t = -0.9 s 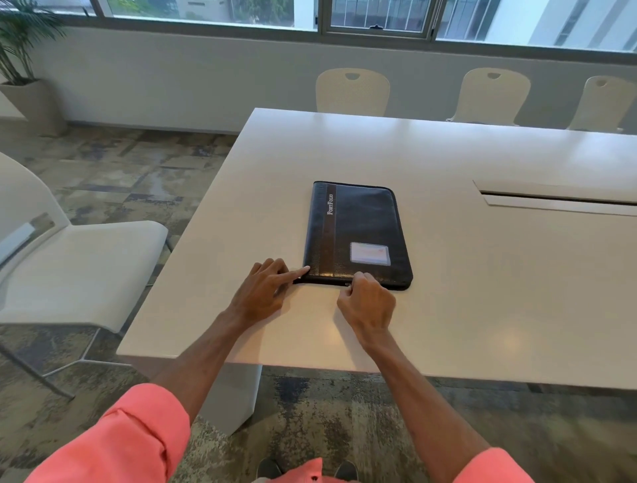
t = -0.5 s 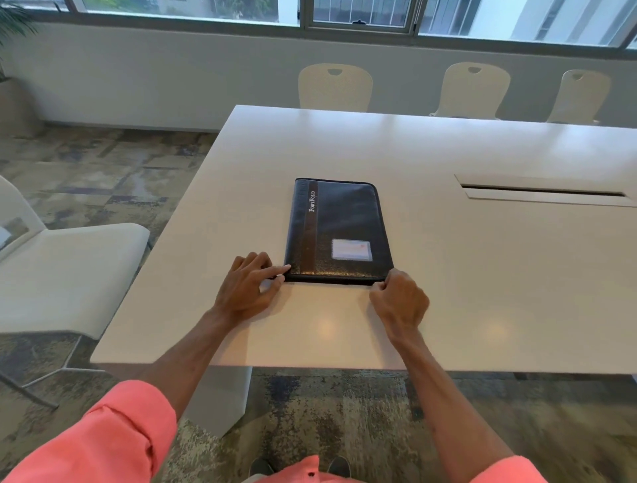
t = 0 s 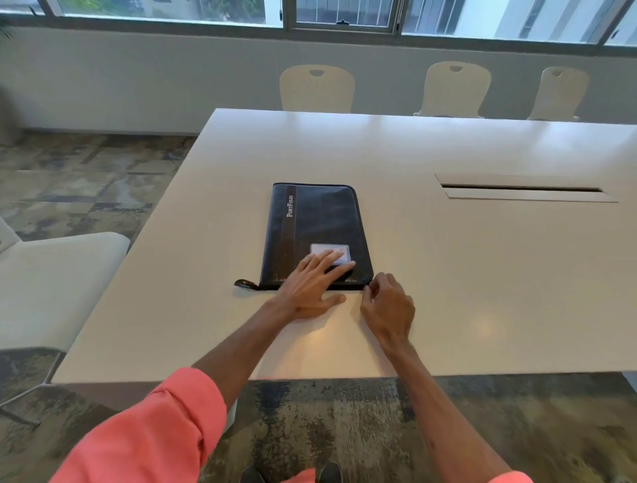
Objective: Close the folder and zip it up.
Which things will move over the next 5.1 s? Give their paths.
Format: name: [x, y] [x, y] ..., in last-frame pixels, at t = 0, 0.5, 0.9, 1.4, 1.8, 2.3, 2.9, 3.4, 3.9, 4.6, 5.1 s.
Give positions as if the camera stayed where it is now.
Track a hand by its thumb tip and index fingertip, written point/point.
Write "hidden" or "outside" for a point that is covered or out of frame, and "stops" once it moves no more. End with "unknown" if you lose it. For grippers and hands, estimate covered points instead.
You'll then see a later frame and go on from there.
left hand: [345, 295]/[350, 259] [351, 282]/[359, 256] [355, 287]/[359, 257] [310, 218]/[302, 202] [300, 212]/[284, 196] [299, 214]/[283, 198] [299, 216]/[283, 197] [296, 205]/[275, 186] [296, 207]/[275, 188] [295, 208]/[275, 188] [325, 185]/[318, 182]
right hand: [368, 288]/[372, 291] [383, 272]/[388, 275] [379, 246]/[385, 250] [376, 242]/[381, 246] [374, 236]/[379, 240] [367, 203]/[372, 207] [356, 183]/[359, 186] [354, 184]/[354, 185] [349, 182]/[350, 183] [345, 180]/[347, 181] [353, 181]/[353, 184]

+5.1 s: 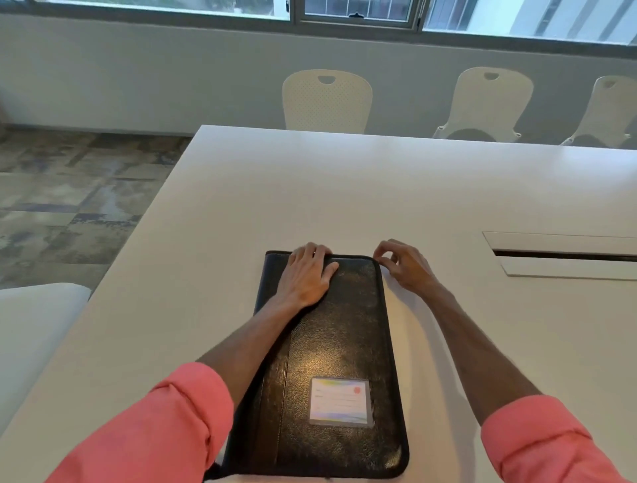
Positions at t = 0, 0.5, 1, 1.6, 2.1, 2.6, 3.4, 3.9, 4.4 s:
left hand: [336, 262]/[327, 252] [332, 262]/[324, 255] [334, 268]/[331, 252] [283, 273]/[249, 250] [283, 276]/[256, 252] [284, 277]/[256, 251] [283, 276]/[256, 252] [282, 297]/[264, 264] [286, 342]/[271, 306]
right hand: [377, 256]/[377, 259] [386, 284]/[387, 284] [383, 266]/[388, 269] [377, 259]/[381, 262] [369, 252]/[369, 252] [330, 247]/[331, 246] [267, 244]/[268, 244] [310, 266]/[302, 250] [336, 337]/[346, 305]

